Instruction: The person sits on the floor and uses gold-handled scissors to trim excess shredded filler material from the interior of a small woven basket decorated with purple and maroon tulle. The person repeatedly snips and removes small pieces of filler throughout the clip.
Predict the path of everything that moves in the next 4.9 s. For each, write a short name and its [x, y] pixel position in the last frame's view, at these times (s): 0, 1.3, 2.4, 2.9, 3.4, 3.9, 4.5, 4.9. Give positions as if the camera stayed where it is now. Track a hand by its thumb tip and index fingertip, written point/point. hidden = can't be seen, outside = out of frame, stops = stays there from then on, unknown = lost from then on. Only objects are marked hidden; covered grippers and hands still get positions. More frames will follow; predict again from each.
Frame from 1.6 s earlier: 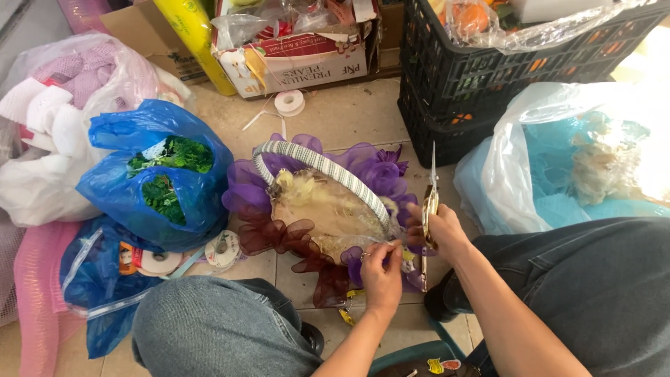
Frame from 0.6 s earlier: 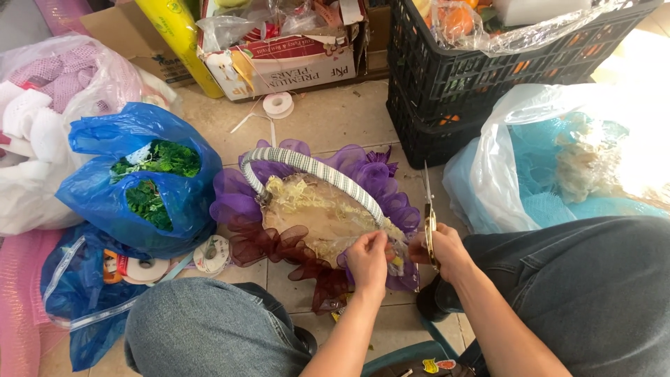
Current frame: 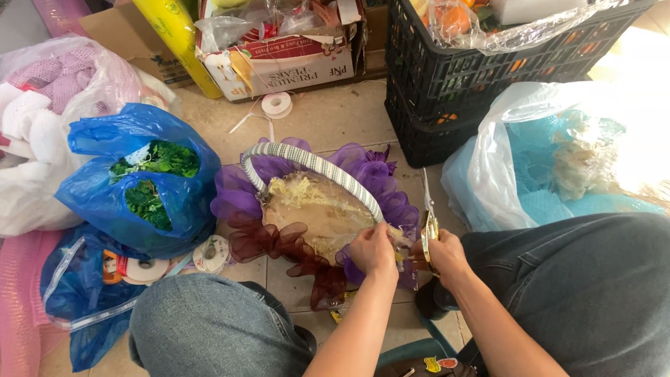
gold-handled scissors: [429, 218] [374, 189] [454, 271] [422, 283] [400, 262] [413, 209] [426, 213] [439, 243]
basket with purple and maroon tulle: [318, 217] [309, 220] [307, 226] [303, 226] [299, 225] stops
left hand: [387, 230]/[390, 233] [359, 240]/[360, 241] [365, 228]/[371, 226] [355, 239]/[356, 241] [363, 251]/[365, 254] [403, 288]/[405, 262] [370, 238]/[360, 247] [370, 238]/[356, 247]
right hand: [414, 248]/[422, 239] [381, 218]/[382, 202] [447, 282]/[468, 305] [411, 285]/[434, 314] [388, 272]/[413, 292] [384, 251]/[412, 237] [407, 225]/[430, 240] [439, 273]/[476, 262]

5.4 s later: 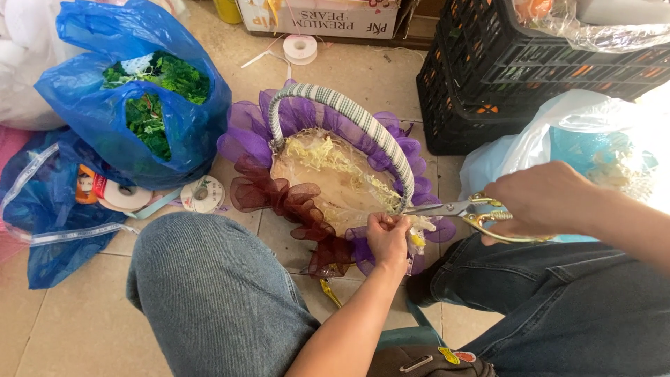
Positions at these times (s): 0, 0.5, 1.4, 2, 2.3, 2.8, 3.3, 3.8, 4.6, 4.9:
gold-handled scissors: [468, 209] [449, 210] [446, 219] [451, 257] [464, 269] [471, 266] [490, 242] [455, 212] [453, 182] [453, 182]
basket with purple and maroon tulle: [333, 180] [333, 183] [333, 183] [338, 176] [341, 175] [347, 175] [344, 175] [342, 161] [339, 150] [339, 153]
left hand: [406, 219]/[390, 223] [414, 227]/[397, 233] [416, 227]/[399, 233] [404, 212]/[400, 209] [401, 216]/[398, 220] [400, 212]/[404, 214] [399, 196]/[399, 200] [394, 190]/[395, 189] [398, 197]/[395, 193] [404, 192]/[396, 200]
right hand: [484, 243]/[506, 207] [469, 216]/[488, 197] [464, 240]/[477, 213] [461, 277]/[476, 267] [456, 287]/[490, 303] [458, 276]/[479, 297] [472, 250]/[475, 266] [434, 221]/[449, 233] [444, 191]/[485, 208] [441, 193]/[486, 205]

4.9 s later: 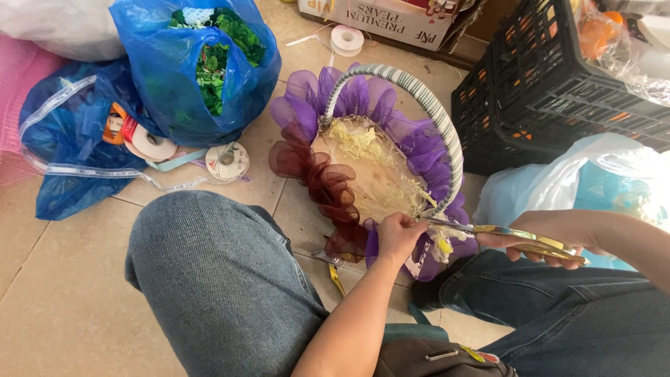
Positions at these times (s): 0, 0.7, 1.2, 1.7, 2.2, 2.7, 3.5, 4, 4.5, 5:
gold-handled scissors: [488, 230] [480, 220] [466, 211] [486, 243] [505, 251] [490, 232] [481, 221] [471, 221] [485, 250] [470, 237]
basket with purple and maroon tulle: [365, 170] [365, 170] [367, 166] [379, 165] [384, 172] [375, 169] [374, 169] stops
left hand: [424, 224]/[414, 230] [421, 226]/[417, 228] [423, 227]/[419, 223] [432, 227]/[431, 227] [446, 248]/[440, 239] [427, 225]/[427, 221] [427, 234]/[428, 231] [431, 232]/[430, 237] [429, 238]/[431, 236] [432, 246]/[434, 238]
right hand: [475, 239]/[519, 261] [457, 221]/[502, 254] [436, 217]/[463, 239] [471, 244]/[496, 265] [490, 252]/[523, 282] [469, 233]/[513, 267] [468, 220]/[509, 258] [460, 223]/[493, 253] [477, 259]/[519, 276] [472, 250]/[514, 244]

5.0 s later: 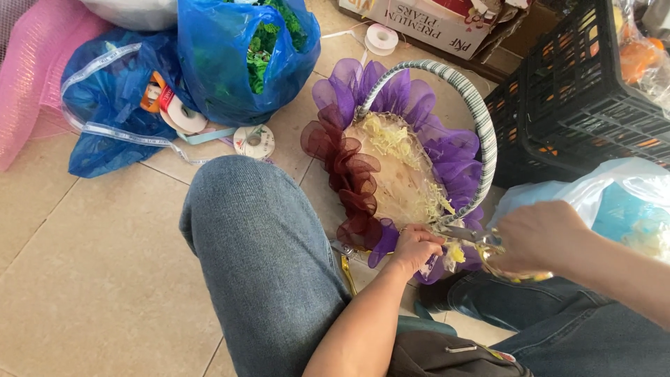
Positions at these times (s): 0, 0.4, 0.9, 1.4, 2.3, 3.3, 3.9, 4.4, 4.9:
gold-handled scissors: [486, 243] [478, 225] [488, 256] [492, 268] [475, 197] [477, 197] [478, 204] [500, 212] [487, 277]
basket with purple and maroon tulle: [389, 170] [391, 169] [397, 168] [394, 168] [400, 158] [405, 171] [414, 174] [393, 163] [388, 162]
left hand: [443, 251]/[446, 242] [444, 246]/[447, 239] [437, 263]/[456, 255] [429, 262]/[448, 235] [441, 258]/[445, 220] [461, 221]/[447, 210] [467, 197]/[449, 191] [419, 238]/[419, 222] [415, 221]/[409, 226]
right hand: [487, 256]/[530, 255] [488, 231]/[508, 226] [502, 266]/[522, 278] [476, 275]/[509, 299] [467, 219]/[462, 210] [457, 225]/[467, 222] [457, 220]/[470, 214] [475, 224]/[477, 227] [497, 311]/[482, 315]

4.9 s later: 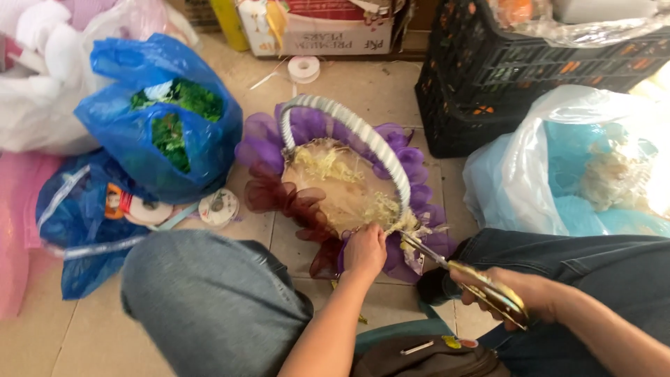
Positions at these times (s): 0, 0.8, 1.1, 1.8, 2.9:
gold-handled scissors: [457, 270] [425, 257] [428, 261] [420, 260] [480, 251]
left hand: [383, 235]/[380, 241] [380, 237]/[380, 212] [389, 238]/[382, 225] [368, 229]/[363, 219] [340, 213]/[343, 214]
right hand: [474, 303]/[467, 309] [410, 252]/[429, 289] [417, 254]/[428, 295] [405, 252]/[422, 287] [470, 260]/[465, 280]

